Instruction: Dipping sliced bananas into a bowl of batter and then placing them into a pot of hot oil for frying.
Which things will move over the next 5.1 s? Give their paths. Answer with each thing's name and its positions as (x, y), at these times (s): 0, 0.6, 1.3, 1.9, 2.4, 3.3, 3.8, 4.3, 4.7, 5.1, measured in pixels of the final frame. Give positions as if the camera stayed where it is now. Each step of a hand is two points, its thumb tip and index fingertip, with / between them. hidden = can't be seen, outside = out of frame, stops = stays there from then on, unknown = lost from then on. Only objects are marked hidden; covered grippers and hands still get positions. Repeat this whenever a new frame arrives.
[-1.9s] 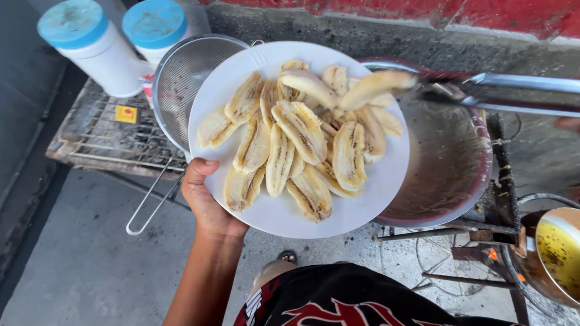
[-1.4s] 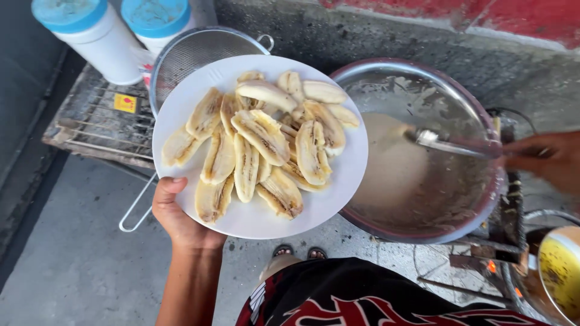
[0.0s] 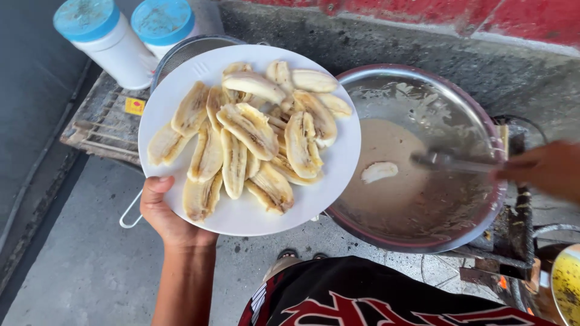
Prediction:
white plate of sliced bananas: (249, 140) (240, 147) (264, 145) (283, 136) (289, 140) (229, 163) (256, 160) (293, 153) (281, 160) (247, 159)
metal tongs: (467, 164) (391, 178) (473, 133) (442, 137) (462, 134) (383, 159) (406, 115) (444, 131) (489, 114) (438, 143)
banana slice: (335, 104) (335, 104) (335, 104) (372, 120) (386, 109) (345, 130) stops
banana slice: (314, 81) (314, 81) (314, 81) (314, 81) (314, 81) (314, 81) (314, 81) (358, 107) (403, 84) (394, 133)
left hand: (169, 178)/(184, 139) (157, 188)/(172, 151) (184, 178)/(201, 139) (202, 166)/(223, 129) (203, 169)/(226, 133) (149, 206)/(166, 172) (175, 195)/(193, 159) (209, 177)/(232, 144) (200, 184)/(221, 153) (166, 195)/(185, 161)
right hand: (491, 178)/(509, 171) (409, 189)/(418, 171) (505, 165)/(507, 155) (500, 157)/(497, 156) (519, 155)/(522, 166) (395, 178)/(416, 157) (440, 137)/(447, 123) (485, 143)/(492, 162) (519, 137)/(528, 155) (457, 163)/(476, 166)

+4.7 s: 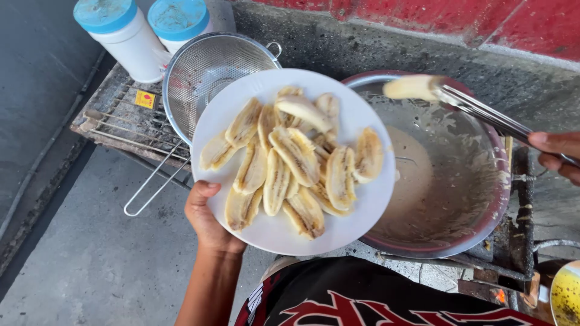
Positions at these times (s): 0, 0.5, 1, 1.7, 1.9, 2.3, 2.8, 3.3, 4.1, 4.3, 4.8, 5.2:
white plate of sliced bananas: (294, 162) (259, 160) (290, 156) (320, 161) (284, 165) (241, 154) (268, 152) (289, 134) (284, 148) (248, 149) (234, 142) (242, 145)
metal tongs: (494, 120) (444, 147) (434, 113) (460, 105) (473, 117) (397, 163) (408, 157) (470, 160) (447, 158) (467, 165) (410, 209) (405, 207)
banana slice: (412, 88) (400, 135) stops
banana slice: (327, 110) (327, 110) (327, 110) (387, 87) (417, 102) (346, 160) stops
banana slice: (368, 155) (368, 155) (368, 155) (368, 155) (368, 155) (368, 155) (368, 155) (368, 155) (372, 125) (404, 140) (364, 194) (364, 194)
left hand: (213, 185)/(232, 154) (179, 195)/(197, 161) (207, 185)/(225, 150) (229, 180)/(253, 149) (201, 190)/(217, 156) (157, 197)/(174, 160) (185, 186)/(198, 152) (209, 165)/(228, 125) (204, 176)/(222, 137) (178, 182)/(185, 143) (160, 182)/(172, 142) (170, 182)/(183, 143)
right hand: (523, 143)/(532, 161) (462, 168)/(481, 170) (471, 136)/(470, 125) (504, 126)/(505, 151) (497, 145)/(511, 164) (410, 181)/(421, 180) (415, 172)/(424, 165) (528, 175)/(542, 195) (499, 185)/(499, 203) (506, 188)/(501, 194) (426, 230)/(438, 206) (421, 230)/(433, 207)

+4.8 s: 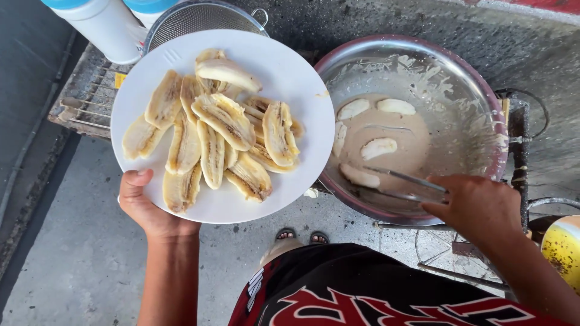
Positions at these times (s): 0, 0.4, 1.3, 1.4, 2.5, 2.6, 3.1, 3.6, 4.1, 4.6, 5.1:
white plate of sliced bananas: (223, 127) (231, 130) (232, 133) (233, 132) (228, 134) (228, 134) (225, 131) (234, 128) (233, 131) stops
metal tongs: (408, 187) (403, 185) (405, 182) (405, 182) (403, 183) (400, 181) (418, 172) (426, 184) (446, 149) (421, 156) (412, 147)
banana slice: (379, 148) (379, 148) (379, 148) (379, 148) (379, 148) (379, 148) (379, 148) (379, 148) (379, 148) (365, 156) (358, 150)
left hand: (146, 173)/(157, 130) (157, 173)/(168, 130) (157, 175)/(167, 138) (157, 175)/(167, 138) (154, 178)/(164, 141) (153, 179)/(163, 142) (152, 175)/(163, 138) (160, 171)/(171, 134) (158, 177)/(168, 139) (157, 187)/(168, 148) (158, 183)/(170, 145)
right hand: (424, 207)/(437, 182) (419, 207)/(431, 184) (438, 193)/(450, 195) (436, 192)/(449, 194) (432, 193)/(444, 190) (429, 191)/(439, 187) (448, 197)/(462, 174) (443, 199)/(462, 178) (465, 163)/(481, 148) (453, 152)/(462, 156) (442, 150)/(448, 151)

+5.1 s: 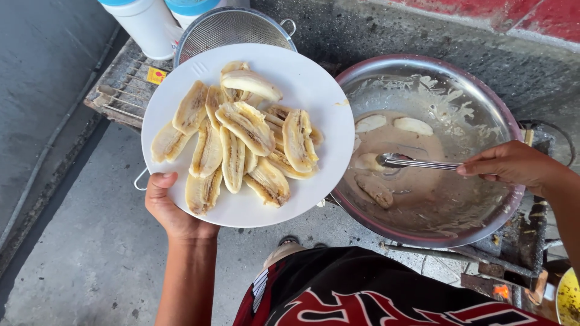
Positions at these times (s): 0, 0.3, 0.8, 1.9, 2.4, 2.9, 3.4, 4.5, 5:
metal tongs: (426, 164) (420, 171) (438, 153) (444, 179) (399, 157) (394, 151) (389, 168) (410, 125) (425, 168)
banana slice: (370, 162) (366, 166) (378, 154) (403, 171) stops
banana slice: (356, 145) (356, 145) (356, 145) (356, 145) (356, 145) (349, 151) (350, 161) stops
left hand: (171, 176)/(186, 141) (173, 173)/(187, 137) (171, 172)/(186, 134) (174, 173)/(189, 134) (164, 179)/(179, 140) stops
right hand: (458, 170)/(465, 171) (453, 177)/(479, 188) (473, 164)/(479, 162) (457, 196)/(484, 182) (414, 169)/(431, 183) (421, 166)/(426, 166) (404, 183)/(417, 177) (421, 146)/(433, 149) (434, 191)/(454, 169)

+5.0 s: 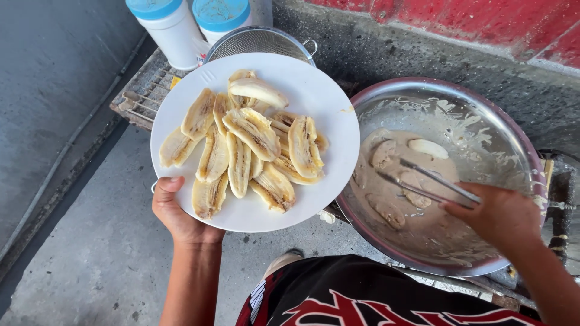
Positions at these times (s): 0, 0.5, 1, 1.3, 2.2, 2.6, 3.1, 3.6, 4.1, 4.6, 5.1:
white plate of sliced bananas: (255, 142) (265, 139) (267, 138) (262, 138) (254, 142) (252, 141) (246, 142) (247, 143) (245, 145) (255, 141) (252, 140)
metal tongs: (435, 186) (425, 157) (470, 169) (463, 162) (436, 166) (417, 152) (452, 154) (425, 159) (427, 152) (419, 165) (418, 159)
banana slice: (428, 149) (428, 149) (423, 145) (416, 141) (390, 139) (390, 139) (390, 139) (385, 144) stops
left hand: (178, 180)/(193, 146) (188, 175)/(202, 141) (189, 172)/(204, 139) (185, 175)/(200, 141) (178, 180)/(192, 146) (175, 179)/(189, 144) (170, 181)/(185, 146) (170, 184)/(183, 149) (167, 186)/(182, 153) (176, 180)/(189, 146) (176, 178)/(190, 146)
right hand: (443, 209)/(464, 188) (439, 186)/(455, 188) (484, 177)/(490, 191) (476, 174)/(478, 188) (442, 191)/(471, 173) (435, 174)/(438, 150) (479, 175)/(503, 162) (456, 180)/(463, 181) (439, 173)/(459, 152) (435, 175)/(437, 187) (437, 174)/(444, 186)

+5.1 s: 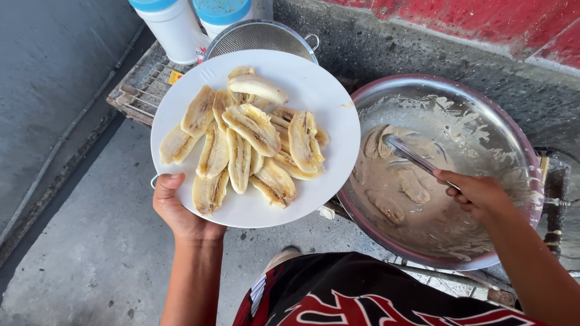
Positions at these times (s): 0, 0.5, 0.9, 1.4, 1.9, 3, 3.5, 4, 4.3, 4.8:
metal tongs: (419, 159) (443, 161) (424, 158) (436, 173) (432, 157) (434, 165) (426, 161) (431, 191) (433, 178) (462, 199)
banana slice: (386, 141) (392, 144) (389, 139) (403, 148) (403, 148) (382, 160) (376, 159) (389, 154) stops
right hand: (438, 175)/(444, 187) (450, 182)/(471, 179) (438, 169)/(438, 179) (451, 193)/(467, 181) (449, 178)/(463, 151) (457, 166)/(454, 181) (454, 172)/(460, 179) (454, 209)/(466, 185) (438, 200)/(453, 179) (480, 216)/(501, 199)

